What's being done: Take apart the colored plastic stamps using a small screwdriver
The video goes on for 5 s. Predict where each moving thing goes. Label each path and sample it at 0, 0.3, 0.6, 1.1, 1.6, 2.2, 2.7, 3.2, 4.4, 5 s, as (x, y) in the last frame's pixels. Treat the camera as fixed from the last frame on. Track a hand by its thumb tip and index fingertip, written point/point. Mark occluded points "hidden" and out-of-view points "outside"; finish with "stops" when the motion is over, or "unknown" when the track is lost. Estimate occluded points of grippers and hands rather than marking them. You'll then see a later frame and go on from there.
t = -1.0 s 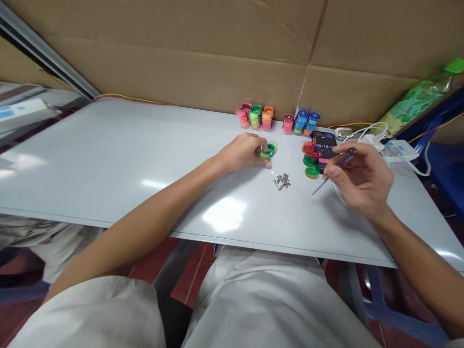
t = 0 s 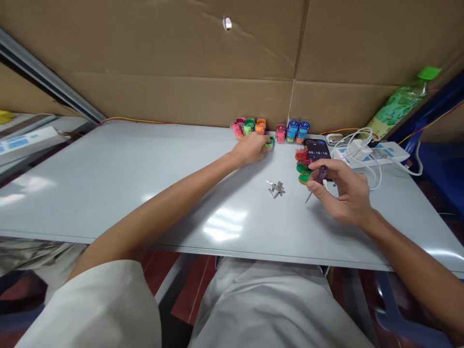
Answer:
small screwdriver with purple handle: (317, 183) (316, 183) (314, 185) (313, 185) (312, 187) (312, 187) (311, 187) (311, 186) (311, 190) (318, 191)
pink plastic stamp: (281, 130) (281, 130) (281, 130) (281, 130) (281, 130) (281, 130) (281, 130) (281, 132) (294, 196) (292, 204)
left hand: (266, 149)/(267, 147) (270, 143)/(269, 139) (271, 141)/(269, 139) (269, 141)/(271, 130) (257, 135)/(262, 129) (258, 134)/(260, 127) (268, 137)/(268, 127) (280, 138)/(281, 128) (299, 202)/(299, 196) (289, 203)/(292, 202)
right hand: (309, 187)/(310, 168) (308, 187)/(308, 171) (306, 187)/(306, 173) (306, 187)/(304, 174) (305, 189)/(302, 177) (305, 190)/(302, 177) (304, 190)/(302, 178) (305, 190)/(302, 178) (296, 207)/(306, 198) (299, 208)/(306, 199)

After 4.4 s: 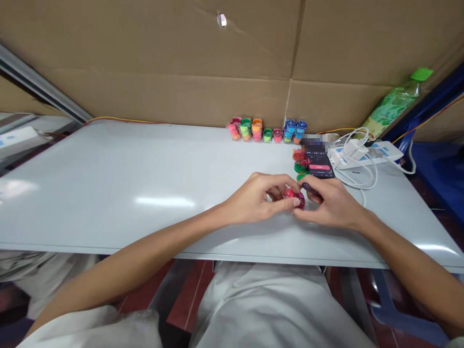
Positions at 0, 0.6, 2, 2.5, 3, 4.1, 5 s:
small screwdriver with purple handle: (310, 190) (318, 192) (326, 172) (318, 189) (323, 192) (325, 177) (331, 183)
pink plastic stamp: (294, 197) (292, 205) (290, 219) (291, 190) (301, 191) (281, 184) (282, 190)
translucent red stamp lid: (299, 199) (302, 198) (303, 175) hidden hidden (302, 177) (302, 177)
left hand: (299, 203)/(299, 197) (289, 205)/(292, 203) (284, 208)/(290, 206) (289, 185)/(289, 183) (289, 185)/(299, 182) (280, 163)/(294, 183) (283, 167)/(298, 197)
right hand: (296, 208)/(306, 199) (299, 209)/(306, 200) (309, 175)/(305, 165) (295, 204)/(291, 185) (299, 199)/(297, 186) (334, 179)/(317, 175) (341, 186)/(343, 174)

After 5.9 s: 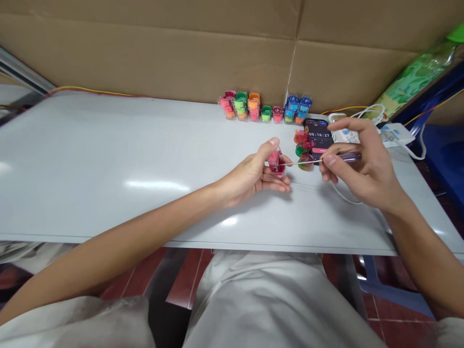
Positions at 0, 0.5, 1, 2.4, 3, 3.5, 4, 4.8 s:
small screwdriver with purple handle: (326, 159) (326, 160) (325, 156) (323, 161) (331, 158) (327, 159) (316, 157) (320, 156)
pink plastic stamp: (276, 162) (277, 166) (277, 165) (276, 165) (280, 163) (273, 166) (273, 168) (268, 150)
left hand: (279, 138)/(291, 166) (277, 137)/(292, 169) (279, 135)/(292, 168) (279, 134)/(290, 166) (292, 163)/(279, 151) (280, 184)/(278, 157) (279, 186)/(277, 158) (268, 136)/(274, 153)
right hand: (323, 161)/(326, 133) (324, 153)/(336, 148) (327, 150)/(329, 148) (321, 155)/(322, 150) (324, 154)/(330, 153) (326, 156)/(329, 156) (315, 157)/(317, 155) (324, 150)/(324, 155)

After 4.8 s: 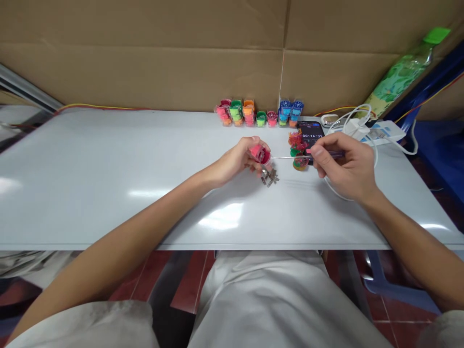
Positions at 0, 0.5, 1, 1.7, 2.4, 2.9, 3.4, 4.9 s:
small screwdriver with purple handle: (310, 156) (312, 155) (314, 155) (304, 166) (307, 166) (308, 166) (308, 161) (328, 184)
pink plastic stamp: (260, 153) (249, 141) (256, 145) (261, 112) stops
pink plastic stamp: (272, 118) (272, 118) (272, 118) (272, 118) (272, 118) (274, 119) (269, 145) (296, 174)
left hand: (261, 139)/(268, 155) (246, 124)/(247, 138) (244, 151)/(252, 146) (263, 121)/(259, 121) (259, 118)/(266, 115) (268, 125)/(279, 119) (271, 144)/(267, 141) (292, 172)/(301, 169)
right hand: (313, 150)/(314, 154) (313, 151)/(313, 153) (315, 151)/(314, 153) (306, 162)/(306, 165) (306, 161)/(307, 167) (307, 161)/(307, 165) (310, 157)/(310, 161) (294, 194)/(290, 161)

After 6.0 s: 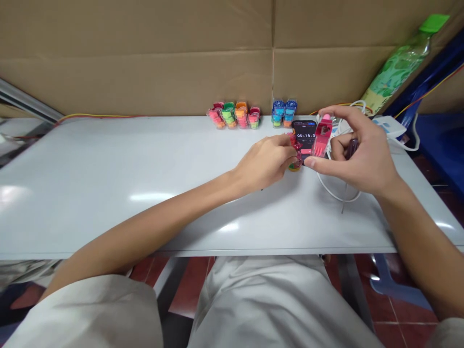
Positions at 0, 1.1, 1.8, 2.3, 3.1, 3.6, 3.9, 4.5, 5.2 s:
small screwdriver with purple handle: (349, 166) (316, 190) (302, 168) (299, 165) (296, 166) (298, 166) (299, 165) (298, 166) (297, 169)
pink plastic stamp: (322, 136) (283, 171) (272, 181) (264, 175) (262, 171) (262, 170) (260, 167) (259, 168) (268, 174)
left hand: (291, 157)/(295, 163) (282, 181)/(284, 177) (271, 188)/(271, 180) (265, 175)/(271, 168) (255, 165)/(272, 158) (259, 165)/(273, 159) (257, 163)/(269, 157) (260, 162)/(267, 157) (264, 163)/(274, 165)
right hand: (304, 163)/(317, 120) (281, 204)/(276, 146) (292, 167)/(294, 150) (297, 165)/(297, 162) (297, 168)/(294, 170) (298, 167)/(295, 169) (298, 166)/(297, 168) (296, 167)/(294, 170) (293, 171)/(293, 158)

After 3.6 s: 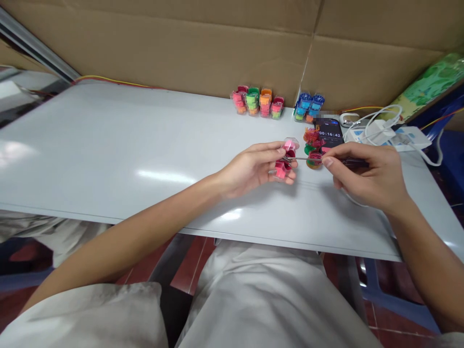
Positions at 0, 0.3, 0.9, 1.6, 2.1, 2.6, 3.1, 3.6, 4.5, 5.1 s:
small screwdriver with purple handle: (326, 160) (327, 159) (327, 160) (329, 163) (329, 164) (331, 165) (344, 171) (341, 160) (338, 157) (342, 155)
pink plastic stamp: (287, 159) (286, 156) (285, 156) (292, 164) (291, 161) (291, 164) (296, 176) (296, 175) (293, 164) (295, 167)
left hand: (289, 152)/(301, 149) (288, 150)/(298, 147) (293, 149)/(296, 146) (296, 151)/(300, 156) (295, 157)/(300, 150) (298, 161)/(303, 149) (306, 170)/(300, 171) (302, 171)/(299, 169) (300, 167)/(298, 146) (299, 195)/(302, 148)
right hand: (326, 161)/(322, 163) (327, 160)/(324, 162) (325, 161)/(322, 163) (323, 164)/(327, 150) (325, 158)/(329, 154) (325, 158)/(329, 153) (340, 151)/(345, 141) (330, 158)/(342, 145) (340, 150)/(337, 149) (342, 150)/(343, 134)

